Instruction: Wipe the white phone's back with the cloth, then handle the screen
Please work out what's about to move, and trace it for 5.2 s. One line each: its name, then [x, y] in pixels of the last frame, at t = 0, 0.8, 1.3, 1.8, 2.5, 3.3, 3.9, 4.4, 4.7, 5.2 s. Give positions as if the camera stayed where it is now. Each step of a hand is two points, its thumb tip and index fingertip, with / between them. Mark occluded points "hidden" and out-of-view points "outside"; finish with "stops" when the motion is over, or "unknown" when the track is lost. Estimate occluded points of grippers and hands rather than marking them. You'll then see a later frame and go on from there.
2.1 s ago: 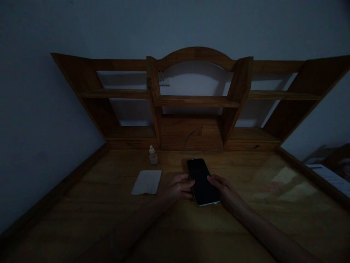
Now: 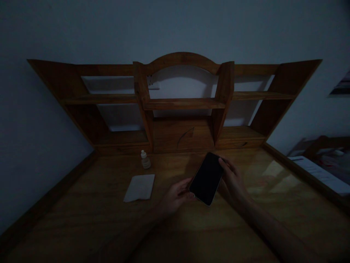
smartphone with a black screen: [207, 178] [208, 177] [207, 177] [204, 179] [196, 170] [194, 173] [194, 185] [196, 197] [199, 200] [201, 190]
left hand: [196, 195]/[197, 179] [197, 192]/[196, 177] [196, 192]/[193, 181] [192, 189]/[190, 185] [192, 186]/[187, 181] [194, 190]/[191, 179] [194, 187]/[194, 182] [192, 184]/[192, 185] [190, 180]/[193, 187] [189, 179]/[193, 184]
right hand: [220, 159]/[219, 156] [223, 158]/[219, 157] [217, 160]/[214, 161] [213, 162]/[212, 162] [199, 184]/[198, 167] [200, 183]/[195, 179] [199, 183]/[194, 174] [199, 186]/[195, 184] [200, 178]/[199, 187] [208, 168]/[200, 174]

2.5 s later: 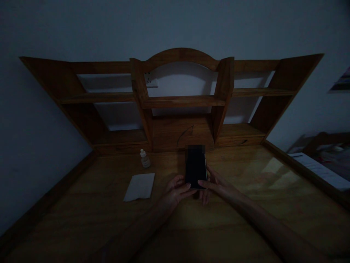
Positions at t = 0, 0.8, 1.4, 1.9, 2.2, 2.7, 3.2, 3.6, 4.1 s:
smartphone with a black screen: [196, 168] [194, 171] [194, 183] [197, 195] [199, 198] [201, 188] [203, 190] [203, 190] [192, 184]
left hand: [192, 184]/[187, 179] [194, 188]/[191, 178] [194, 185]/[195, 180] [192, 182]/[193, 183] [190, 178]/[193, 185] [190, 177]/[193, 182] [192, 180]/[193, 184] [192, 181]/[193, 183] [187, 174]/[187, 176]
right hand: [200, 182]/[198, 165] [201, 181]/[195, 177] [199, 181]/[195, 172] [199, 184]/[195, 182] [200, 176]/[199, 185] [208, 166]/[200, 172] [209, 165]/[200, 173] [208, 166]/[199, 173] [209, 162]/[202, 173]

